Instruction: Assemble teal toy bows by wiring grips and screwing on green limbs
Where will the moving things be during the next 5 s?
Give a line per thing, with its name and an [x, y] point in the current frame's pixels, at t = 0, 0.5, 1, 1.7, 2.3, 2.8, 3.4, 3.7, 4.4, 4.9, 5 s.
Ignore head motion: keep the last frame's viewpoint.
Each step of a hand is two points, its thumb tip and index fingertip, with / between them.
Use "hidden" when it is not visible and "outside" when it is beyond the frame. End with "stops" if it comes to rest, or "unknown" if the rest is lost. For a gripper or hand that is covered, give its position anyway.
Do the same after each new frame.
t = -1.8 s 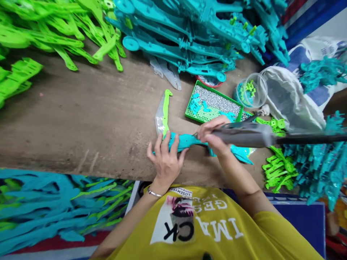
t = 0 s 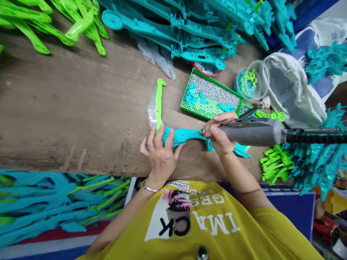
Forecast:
teal toy bow with green limbs: [202, 136] [199, 136] [207, 140] [213, 136] [205, 139] [207, 141] [206, 144] [210, 142] [219, 144] [226, 154] [226, 154]
grey electric screwdriver: [249, 132] [250, 132] [251, 132] [259, 108] [253, 126] [137, 138] [223, 125] [254, 127] [278, 141] stops
left hand: [184, 143]/[174, 129] [184, 143]/[173, 129] [183, 143]/[174, 129] [183, 144]/[165, 131] [182, 143]/[151, 130] [180, 144]/[150, 129] [183, 147]/[148, 133] [193, 144]/[195, 128] [200, 142]/[200, 133] [175, 147]/[181, 134] [173, 147]/[180, 136]

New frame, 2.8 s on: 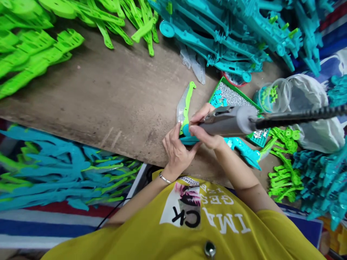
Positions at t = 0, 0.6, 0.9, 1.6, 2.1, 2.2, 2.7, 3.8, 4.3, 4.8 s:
teal toy bow with green limbs: [227, 143] [225, 146] [226, 146] [236, 149] [244, 158] [245, 158] [218, 159] [235, 173] [230, 166] [213, 159]
grey electric screwdriver: [227, 122] [272, 126] [285, 135] [302, 151] stops
left hand: [200, 142]/[178, 124] [202, 146]/[178, 127] [210, 145]/[215, 130] [220, 143]/[220, 135] [203, 142]/[210, 132] [202, 142]/[209, 133] [198, 154]/[200, 143] [238, 177]/[233, 171] [232, 172]/[232, 163] [207, 167]/[221, 145]
right hand: [187, 128]/[189, 124] [227, 119]/[234, 110] [230, 128]/[241, 114] [257, 169]/[260, 165] [264, 179]/[273, 181] [264, 180]/[273, 183] [239, 184]/[241, 186] [237, 176]/[235, 169] [284, 206]/[310, 216] [258, 170]/[257, 164]

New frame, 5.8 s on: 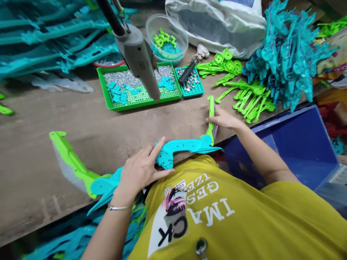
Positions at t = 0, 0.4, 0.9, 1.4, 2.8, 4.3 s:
teal toy bow with green limbs: [165, 155] [164, 154] [145, 160] [156, 166] [168, 175] [184, 170]
hammer with cloth-wrapped head: [192, 65] [192, 65] [188, 72] [210, 62] [229, 141] [203, 141]
left hand: [172, 166]/[163, 138] [171, 164]/[161, 139] [153, 173]/[145, 143] [162, 178]/[153, 149] [174, 186]/[165, 161] [193, 182]/[183, 155]
right hand: [207, 120]/[208, 107] [202, 83]/[205, 75] [184, 61]/[190, 67] [201, 50]/[204, 56] [227, 148]/[226, 149] [200, 156]/[194, 149]

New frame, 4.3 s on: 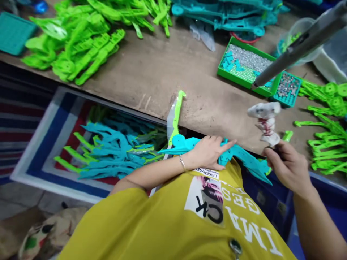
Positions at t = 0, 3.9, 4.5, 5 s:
teal toy bow with green limbs: [226, 152] [223, 120] [219, 112] [215, 110]
hammer with cloth-wrapped head: [272, 142] [301, 128] [300, 121] [300, 122]
blue plastic bin: [304, 213] [240, 238] [276, 204] [276, 204]
left hand: [224, 168]/[236, 140] [220, 131]/[227, 105] [217, 122]/[225, 98] [217, 122]/[225, 99]
right hand: [261, 151]/[258, 142] outside [312, 123]/[310, 118] [260, 137]/[252, 127]

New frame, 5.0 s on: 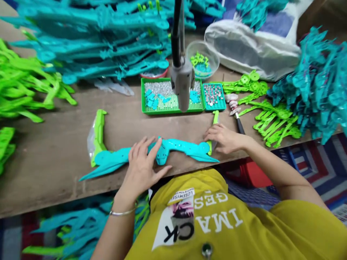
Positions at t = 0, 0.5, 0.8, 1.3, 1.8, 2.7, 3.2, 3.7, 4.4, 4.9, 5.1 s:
teal toy bow with green limbs: [162, 150] [156, 153] [154, 145] [159, 149] [167, 150] [174, 162] [175, 150] [172, 149] stops
left hand: [169, 163]/[162, 140] [202, 167]/[200, 166] [200, 165]/[196, 162] [203, 164]/[202, 161] [119, 181]/[128, 179] [110, 177]/[124, 168] [124, 169]/[132, 171] [142, 167]/[143, 174] [144, 166]/[145, 171] [157, 165]/[159, 169] [172, 160]/[173, 155]
right hand: [216, 149]/[205, 143] [209, 160]/[206, 152] [206, 169]/[206, 157] [215, 152]/[208, 147] [148, 162]/[135, 152] unknown

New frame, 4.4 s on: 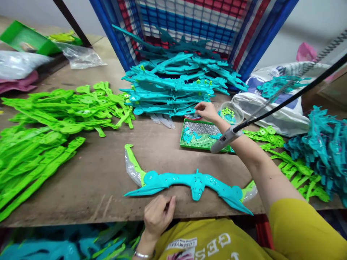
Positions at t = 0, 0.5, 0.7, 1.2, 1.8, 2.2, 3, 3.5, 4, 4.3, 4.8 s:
teal toy bow with green limbs: [197, 184] [197, 184] [199, 181] [199, 182] [203, 187] [203, 186] [201, 185] [200, 181] [203, 178] [203, 176] [195, 187]
left hand: [174, 196]/[174, 203] [190, 199]/[189, 204] [205, 197]/[205, 191] [205, 197]/[205, 171] [210, 203]/[205, 175] [210, 203]/[205, 175] [211, 203]/[205, 176] [208, 197]/[203, 174] [180, 192]/[181, 171] [156, 192]/[157, 177] [174, 196]/[176, 183]

